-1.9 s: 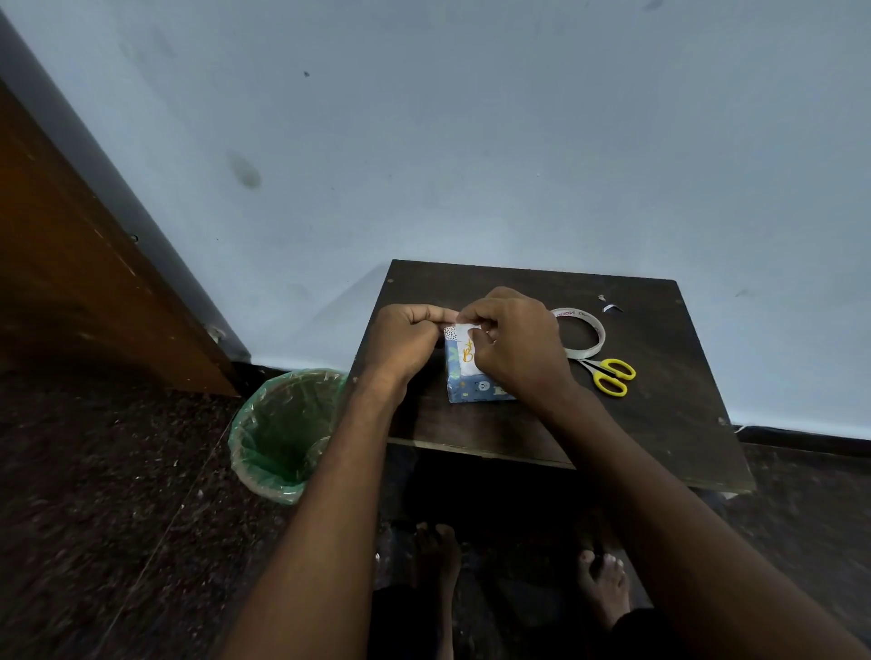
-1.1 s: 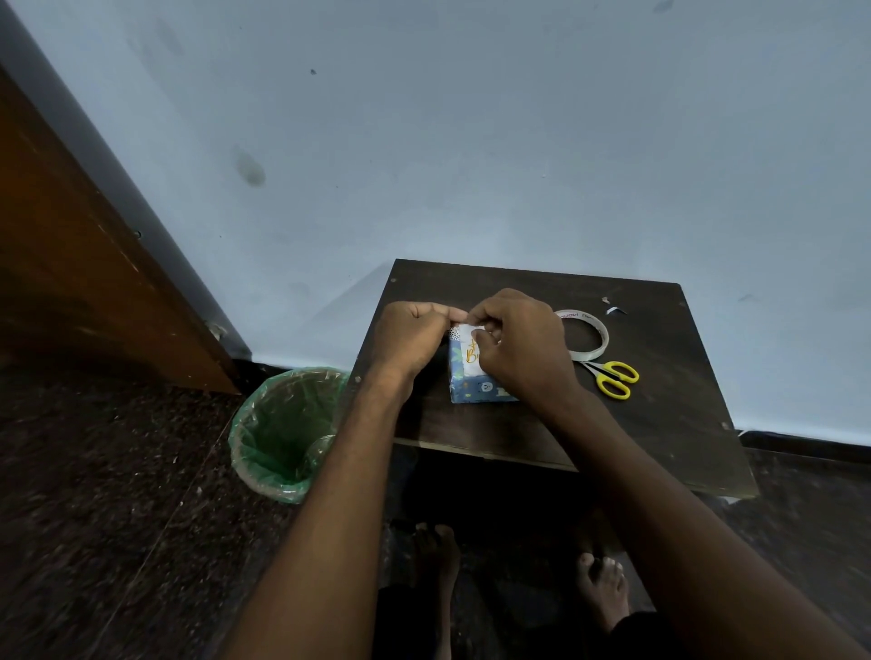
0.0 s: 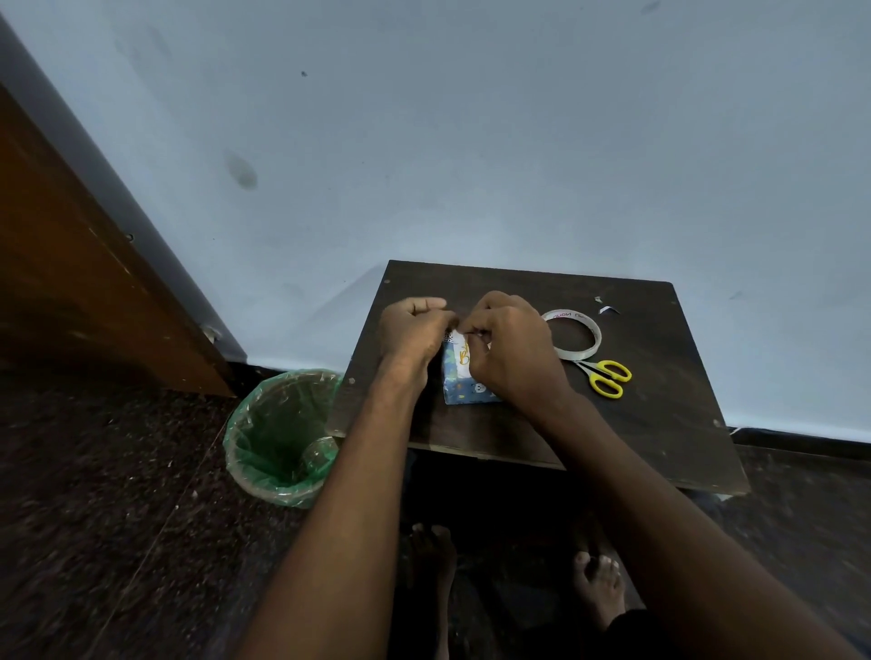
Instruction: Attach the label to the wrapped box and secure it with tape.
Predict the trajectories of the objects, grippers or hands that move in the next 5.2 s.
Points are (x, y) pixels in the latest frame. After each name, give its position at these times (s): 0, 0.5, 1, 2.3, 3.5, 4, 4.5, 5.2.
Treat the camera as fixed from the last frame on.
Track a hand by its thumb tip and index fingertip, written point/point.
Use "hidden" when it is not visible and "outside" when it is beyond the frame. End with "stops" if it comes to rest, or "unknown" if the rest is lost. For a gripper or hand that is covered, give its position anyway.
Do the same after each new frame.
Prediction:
roll of clear tape: (570, 335) (570, 335) (570, 335) (577, 318) (579, 287) (559, 304) (567, 307) (560, 318)
left hand: (451, 325)/(452, 316) (442, 320)/(464, 322) (407, 341)/(450, 332) (516, 301)/(544, 296) (540, 284)/(530, 276) (534, 285)/(523, 292) (523, 281)/(533, 270) (535, 284)/(538, 281)
right hand: (481, 337)/(460, 336) (479, 339)/(463, 335) (481, 347)/(471, 343) (581, 333)/(577, 331) (582, 300)/(566, 287) (540, 311)/(555, 287) (582, 288)/(569, 279) (574, 290)/(556, 285)

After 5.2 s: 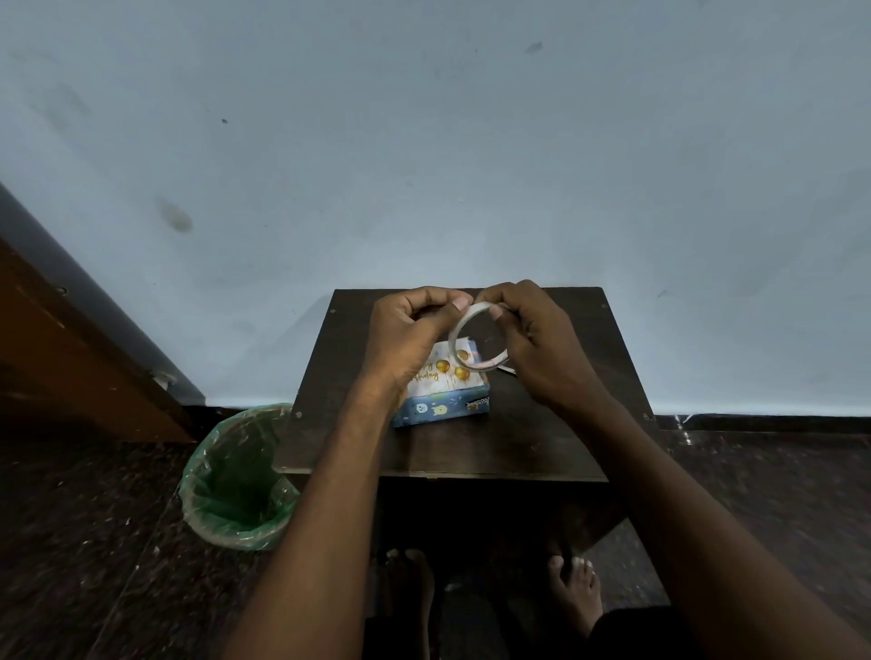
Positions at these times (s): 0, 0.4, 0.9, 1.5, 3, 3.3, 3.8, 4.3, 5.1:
roll of clear tape: (482, 336) (481, 347) (490, 350) (494, 360) (482, 354) (485, 353) (500, 359) stops
yellow-handled scissors: (508, 370) (508, 370) (508, 370) (508, 370) (508, 370) (508, 370) (508, 370) (538, 380) (551, 337)
left hand: (460, 304)/(464, 301) (452, 298)/(458, 297) (471, 313)/(467, 288) (486, 319)/(479, 282) (467, 303)/(471, 296) (459, 297)/(463, 292) (483, 322)/(477, 298) (492, 316)/(494, 298) (480, 321)/(494, 300)
right hand: (497, 307)/(478, 304) (488, 323)/(475, 331) (492, 329)/(473, 321) (492, 306)/(488, 306) (486, 327)/(480, 319) (490, 327)/(482, 319) (502, 331)/(491, 325) (554, 383)/(536, 375) (558, 350)/(539, 339)

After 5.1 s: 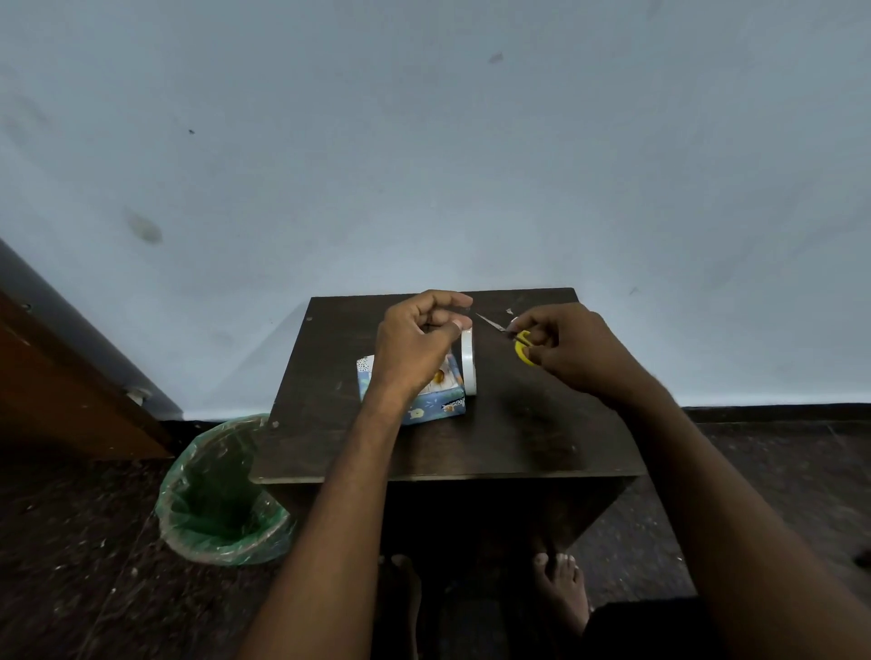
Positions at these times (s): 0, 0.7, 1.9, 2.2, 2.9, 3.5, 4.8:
roll of clear tape: (467, 359) (480, 368) (479, 363) (487, 366) (499, 351) (504, 379) (504, 379)
yellow-handled scissors: (514, 337) (515, 342) (504, 377) stops
small piece of clear tape: hidden hidden (470, 292) (468, 294) (461, 297) (437, 330) (445, 341)
left hand: (453, 324)/(466, 303) (460, 339)/(485, 312) (479, 330)/(471, 286) (486, 324)/(463, 277) (486, 323)/(463, 296) (404, 346)/(443, 321) (433, 358)/(448, 334)
right hand: (530, 350)/(512, 340) (524, 362)/(505, 336) (512, 361)/(504, 323) (496, 340)/(479, 331) (511, 325)/(491, 316) (487, 333)/(467, 322) (445, 361)/(453, 341)

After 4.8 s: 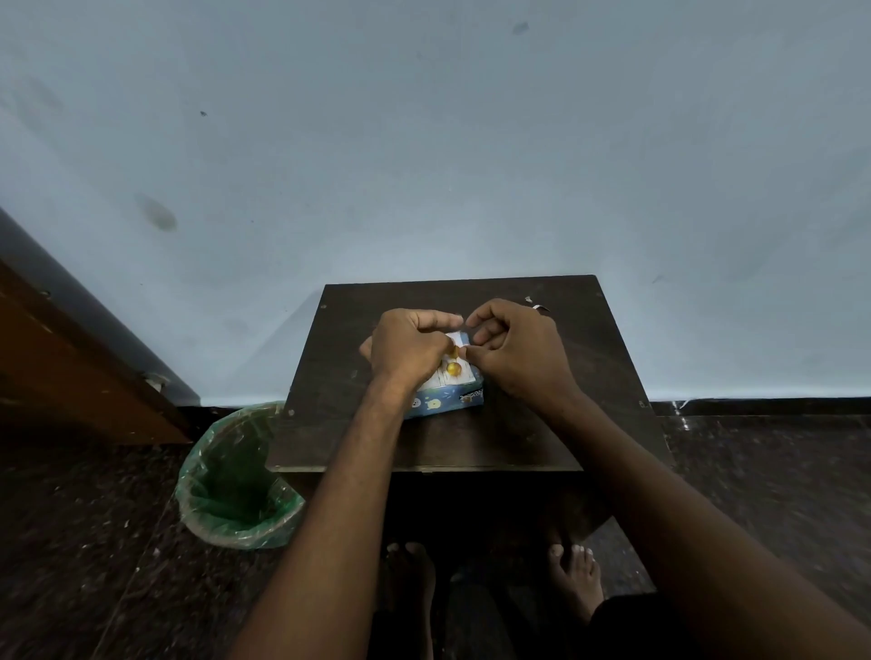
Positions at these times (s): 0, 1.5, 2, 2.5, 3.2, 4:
roll of clear tape: (524, 370) (524, 370) (524, 370) (521, 357) (503, 298) (496, 339)
left hand: (450, 347)/(466, 323) (441, 334)/(453, 338) (429, 319)/(448, 285) (448, 320)/(473, 297) (471, 299)/(473, 286) (486, 300)/(488, 303)
right hand: (463, 351)/(472, 330) (463, 352)/(469, 347) (524, 362)/(523, 360) (526, 367)/(524, 373) (517, 319)/(516, 313) (512, 316)/(495, 305)

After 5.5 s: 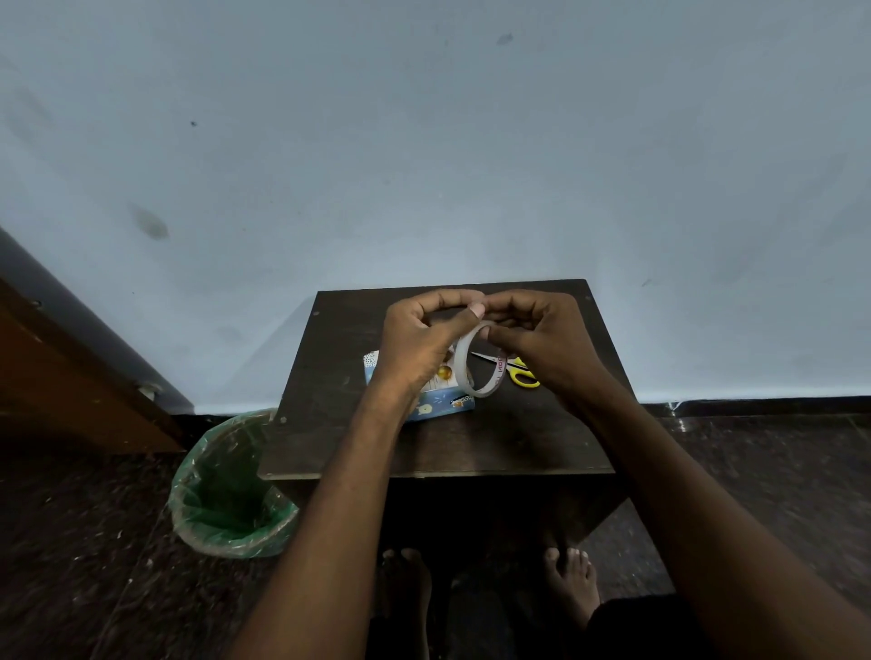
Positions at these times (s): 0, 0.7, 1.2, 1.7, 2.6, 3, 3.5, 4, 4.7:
roll of clear tape: (480, 359) (499, 358) (494, 362) (482, 346) (471, 351) (473, 350) (475, 352) (474, 356) (489, 348)
yellow-handled scissors: (514, 367) (514, 367) (514, 367) (513, 368) (517, 329) (512, 330) (510, 328) (522, 348) (509, 376)
left hand: (477, 309)/(475, 302) (481, 311)/(481, 301) (490, 319)/(479, 294) (475, 312)/(476, 293) (451, 322)/(468, 298) (453, 323)/(472, 298) (458, 321)/(475, 296) (468, 324)/(459, 279) (483, 316)/(474, 274)
right hand: (485, 332)/(475, 310) (490, 330)/(478, 320) (499, 341)/(483, 323) (533, 367)/(519, 357) (528, 343)/(514, 327) (521, 356)/(508, 325) (520, 341)/(508, 325) (523, 360)/(518, 344) (498, 339)/(493, 298)

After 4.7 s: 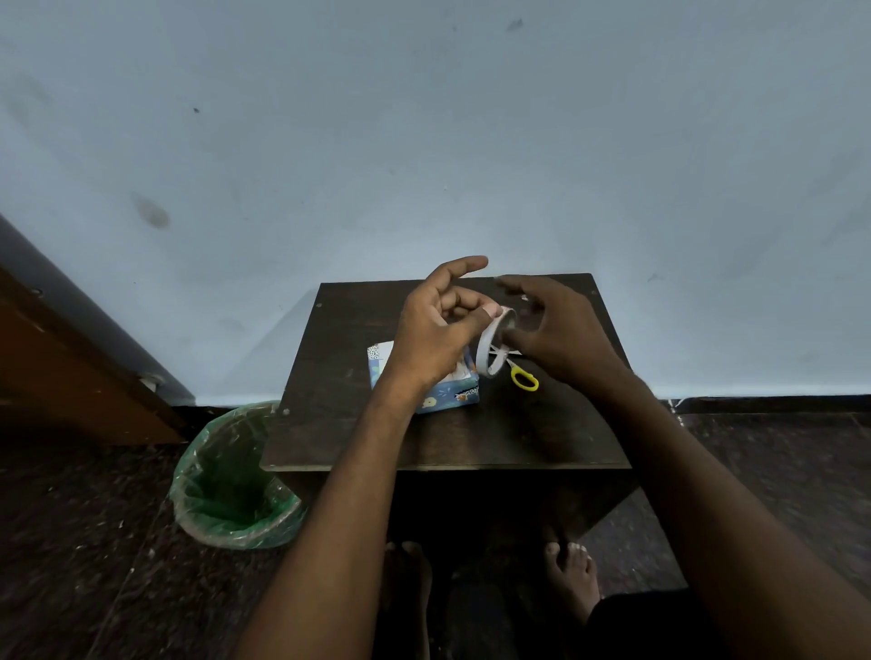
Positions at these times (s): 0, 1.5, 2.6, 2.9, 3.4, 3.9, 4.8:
blue wrapped box with white label: (444, 385) (444, 385) (444, 385) (391, 389) (400, 376) stops
roll of clear tape: (495, 342) (503, 336) (508, 357) stops
small piece of clear tape: hidden (453, 316) (388, 381) (383, 390) (382, 374) hidden hidden
left hand: (489, 309)/(480, 266) (431, 324)/(449, 306) (367, 397)/(384, 380) (359, 407)/(376, 385) (369, 405)/(379, 370) (370, 402)/(376, 365) (365, 407)/(377, 372)
right hand: (504, 333)/(499, 291) (498, 331)/(491, 323) (401, 382)/(398, 385) (409, 391)/(395, 386) (405, 393)/(400, 371) (404, 391)/(395, 371) (404, 386)/(386, 377)

